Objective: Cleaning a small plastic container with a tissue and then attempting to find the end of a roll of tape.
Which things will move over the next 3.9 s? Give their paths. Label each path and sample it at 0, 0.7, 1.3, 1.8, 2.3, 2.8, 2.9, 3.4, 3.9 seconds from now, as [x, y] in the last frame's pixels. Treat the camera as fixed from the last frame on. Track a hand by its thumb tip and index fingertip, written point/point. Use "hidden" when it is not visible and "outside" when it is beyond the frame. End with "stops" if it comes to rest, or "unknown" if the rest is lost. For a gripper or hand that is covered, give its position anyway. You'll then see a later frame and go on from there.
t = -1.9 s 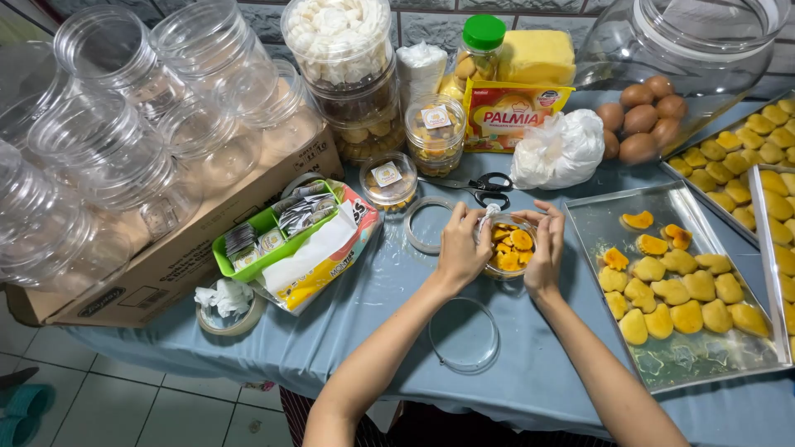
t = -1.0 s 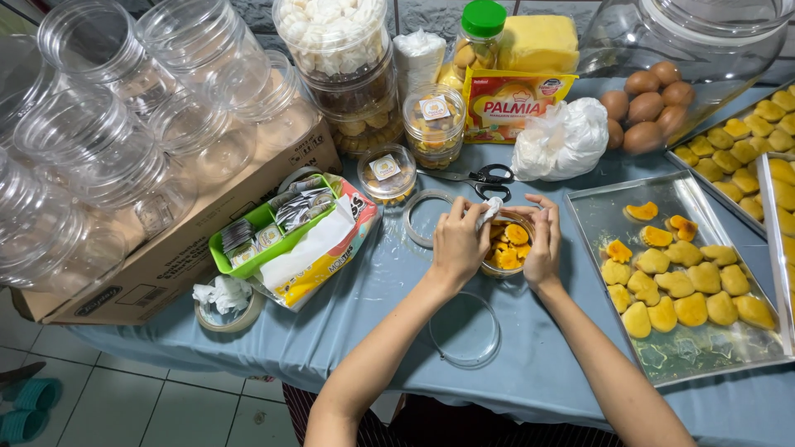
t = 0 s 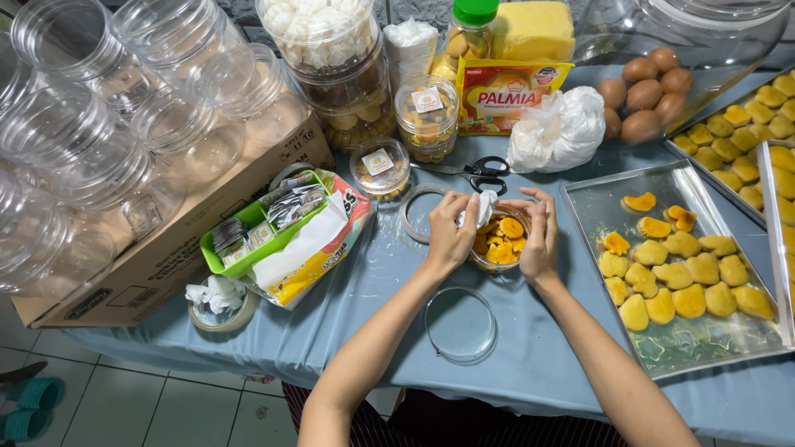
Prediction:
small clear container of orange cookies: [499, 241] [499, 241] [499, 243] [508, 230] [504, 222] stops
left hand: [474, 196]/[482, 208] [474, 197]/[482, 214] [485, 206]/[488, 202] [484, 209]/[481, 207] [475, 203]/[472, 198] [484, 205]/[478, 195] stops
right hand: [546, 203]/[523, 190] [545, 204]/[523, 191] [542, 204]/[524, 193] [565, 200]/[534, 193] [556, 200]/[533, 192] [553, 199]/[535, 192] [553, 200]/[535, 192] [549, 197]/[535, 189] [547, 196]/[533, 189]

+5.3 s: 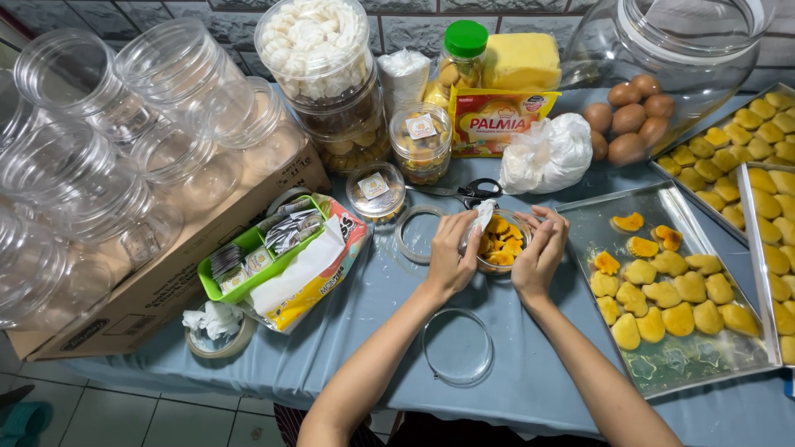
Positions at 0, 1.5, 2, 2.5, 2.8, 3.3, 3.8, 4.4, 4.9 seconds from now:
small clear container of orange cookies: [499, 243] [492, 264] [487, 260] [492, 256] [497, 250] [495, 253] [498, 248] stops
crumpled white tissue: [482, 217] [497, 224] [485, 225] [501, 215] [501, 222] [494, 218] [508, 218] [536, 233] [524, 224]
left hand: [477, 229]/[480, 213] [479, 231]/[500, 218] [470, 217]/[483, 220] [489, 235]/[495, 205] [482, 228]/[477, 206] [470, 229]/[480, 209] [471, 232]/[482, 215] [469, 234]/[480, 215] [466, 230]/[476, 213]
right hand: [550, 222]/[534, 210] [530, 227]/[513, 216] [510, 242]/[493, 210] [510, 240]/[498, 210] [506, 240]/[506, 214] [484, 254]/[488, 216] [519, 222]/[513, 217] [531, 224]/[536, 228] [529, 224]/[527, 220]

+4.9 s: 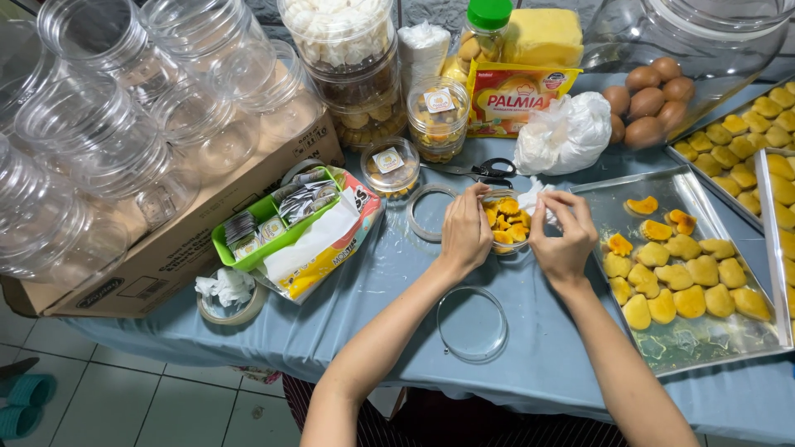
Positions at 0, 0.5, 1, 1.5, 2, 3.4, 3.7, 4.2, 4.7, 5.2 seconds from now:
crumpled white tissue: [537, 201] [572, 205] [572, 205] [572, 205] [572, 205] [558, 193] [564, 179] [473, 237] [520, 204] [475, 223]
round clear plastic lid: [472, 323] [472, 323] [472, 323] [474, 304] [529, 252] [478, 203] [480, 206] [484, 210] [497, 231] [487, 213]
left hand: [477, 208]/[488, 190] [500, 205]/[496, 186] [507, 211]/[501, 186] [509, 214]/[502, 185] [475, 220]/[515, 194] [440, 198]/[479, 162] [440, 199]/[490, 163] [442, 199]/[509, 174] [480, 230]/[520, 188] [455, 208]/[497, 171]
right hand: [542, 201]/[540, 197] [500, 273]/[502, 255] [462, 382]/[428, 314] [464, 363]/[443, 301] [570, 238]/[507, 209] [547, 219]/[542, 207] [552, 203]/[552, 189] [471, 259]/[468, 261] [518, 240]/[507, 226] [474, 263]/[466, 241]

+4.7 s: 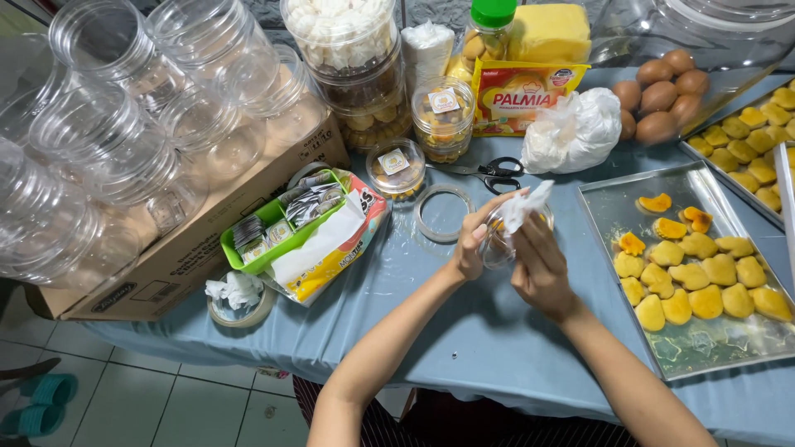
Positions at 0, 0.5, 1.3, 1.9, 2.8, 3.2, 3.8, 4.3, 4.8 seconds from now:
crumpled white tissue: [524, 206] [478, 226] [501, 216] [507, 222] [537, 204] [543, 198] [538, 206] [544, 201] [532, 191]
round clear plastic lid: [501, 233] [490, 216] [494, 226] [502, 232] [512, 242] [519, 248] [521, 255] [514, 250] [494, 225]
left hand: [484, 233]/[524, 189] [458, 211]/[501, 172] [471, 224]/[514, 184] [480, 242]/[531, 204] [500, 245]/[526, 201] [515, 266]/[528, 207] [523, 274]/[528, 219] [512, 261]/[527, 211] [451, 231]/[507, 182]
right hand: [522, 243]/[511, 228] [477, 266]/[469, 245] [483, 271]/[489, 234] [499, 284]/[499, 251] [513, 261]/[522, 246] [524, 272]/[529, 237] [527, 270]/[527, 246] [512, 277]/[533, 219] [498, 265]/[510, 201]

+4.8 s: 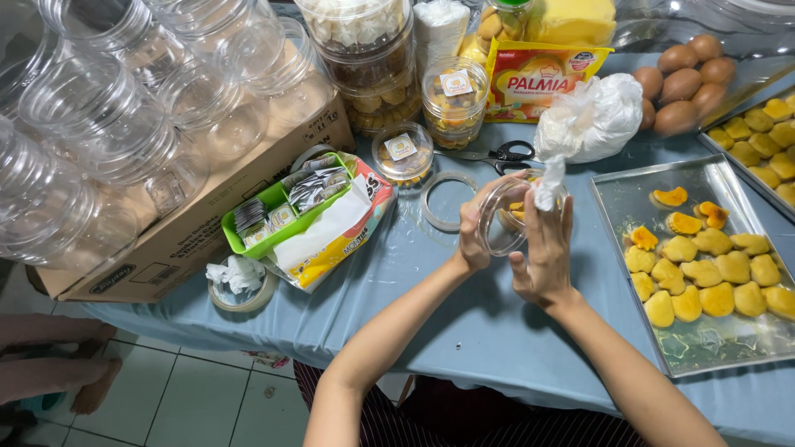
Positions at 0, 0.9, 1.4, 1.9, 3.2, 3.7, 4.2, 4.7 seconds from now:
crumpled white tissue: [549, 183] [526, 203] [526, 194] [464, 245] [556, 185] [556, 199] [530, 223] [556, 201]
round clear plastic lid: [508, 217] [508, 219] [477, 198] [483, 192] [509, 204] [520, 216] [513, 228] [520, 220]
left hand: [463, 222]/[523, 172] [486, 211]/[527, 179] [436, 175]/[492, 148] [436, 171]/[479, 141] [473, 183]/[520, 153] [505, 200]/[547, 170] [499, 204]/[553, 183] [495, 213]/[532, 173]
right hand: [511, 259]/[525, 193] [487, 283]/[503, 213] [503, 251]/[511, 202] [470, 274]/[457, 269] [519, 244]/[547, 195] [489, 255]/[569, 205] [487, 281]/[517, 239] [506, 266]/[555, 209]

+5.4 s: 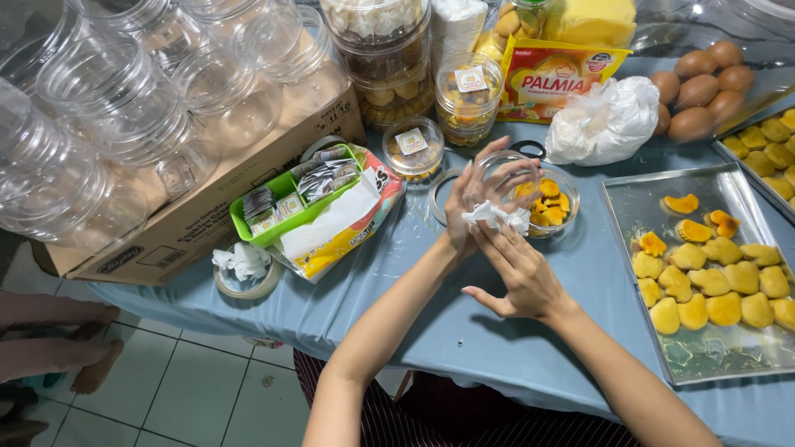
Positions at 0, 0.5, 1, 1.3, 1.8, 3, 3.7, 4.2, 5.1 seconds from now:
crumpled white tissue: [496, 217] [522, 208] [556, 219] [511, 240] [558, 215] [508, 225] [531, 213] [513, 220] [484, 286]
round clear plastic lid: [506, 189] [515, 221] [528, 223] [511, 199] [529, 217] [524, 203] [513, 202] [513, 201] [526, 203]
left hand: [466, 165]/[504, 137] [509, 193]/[561, 182] [521, 197]/[564, 192] [466, 170]/[522, 154] [512, 194]/[550, 176] [487, 183]/[532, 166] [474, 191]/[516, 158] [475, 201]/[507, 155] [485, 189]/[512, 160]
right hand: [460, 288]/[469, 231] [524, 241]/[510, 217] [546, 226]/[548, 214] [517, 239]/[515, 235] [550, 215]/[555, 205] [507, 240]/[502, 229] [533, 221]/[528, 210] [518, 230]/[512, 219] [506, 238]/[567, 184]

